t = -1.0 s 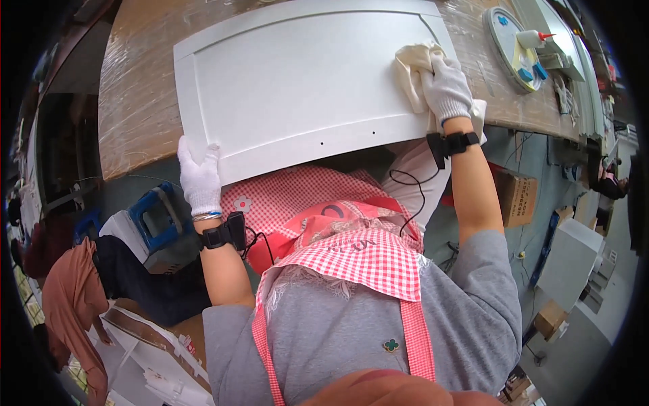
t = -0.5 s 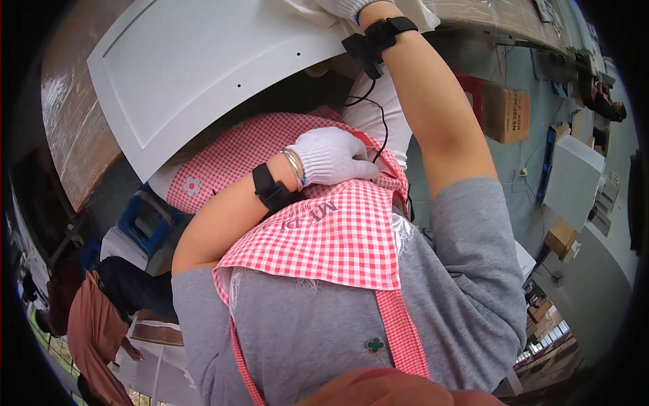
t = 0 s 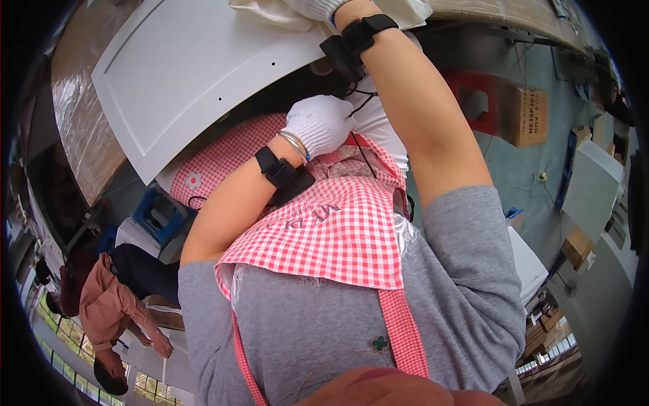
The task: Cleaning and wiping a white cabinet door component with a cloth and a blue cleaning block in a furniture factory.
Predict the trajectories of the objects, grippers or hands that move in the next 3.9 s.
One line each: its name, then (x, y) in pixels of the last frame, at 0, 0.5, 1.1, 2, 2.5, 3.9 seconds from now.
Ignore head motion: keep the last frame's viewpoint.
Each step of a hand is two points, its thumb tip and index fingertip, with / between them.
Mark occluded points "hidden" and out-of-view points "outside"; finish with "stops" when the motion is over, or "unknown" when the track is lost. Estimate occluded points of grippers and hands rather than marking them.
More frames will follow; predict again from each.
cream wiping cloth: (279, 12) (309, 9) (449, 94) (362, 131) (375, 124) (330, 101)
left hand: (353, 123)/(342, 123) (345, 127)/(339, 122) (282, 195)/(276, 179) (355, 135)/(368, 86) (366, 133)/(382, 95) (325, 96)/(326, 67)
right hand: outside outside outside (402, 134)/(394, 77) (394, 180)/(392, 171) (441, 195)/(441, 188)

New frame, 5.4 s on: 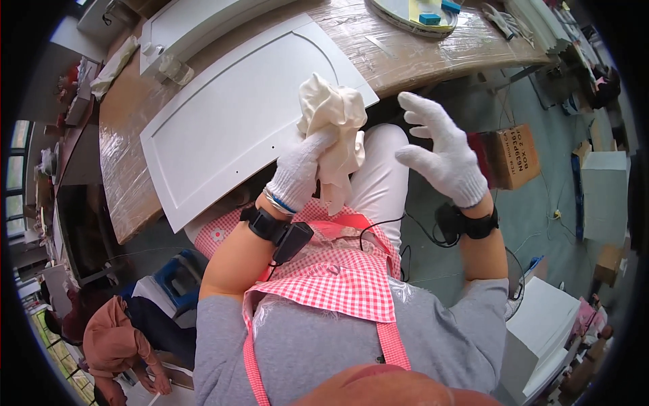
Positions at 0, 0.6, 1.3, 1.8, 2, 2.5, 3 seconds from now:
cream wiping cloth: (335, 124) (406, 57) (205, 144) (417, 72) (416, 78) (473, 72) (527, 113)
left hand: (333, 129)/(342, 116) (164, 205)/(151, 209) (174, 191)/(162, 197) (171, 186)/(155, 189) (251, 155)/(243, 138) (379, 204)/(381, 200) (373, 168)/(373, 156)
right hand: (405, 156)/(414, 106) (390, 59)/(396, 50) (209, 147)/(206, 140) (407, 53)/(416, 46) (419, 40)/(424, 37) (492, 29)/(479, 26) (532, 94)/(531, 93)

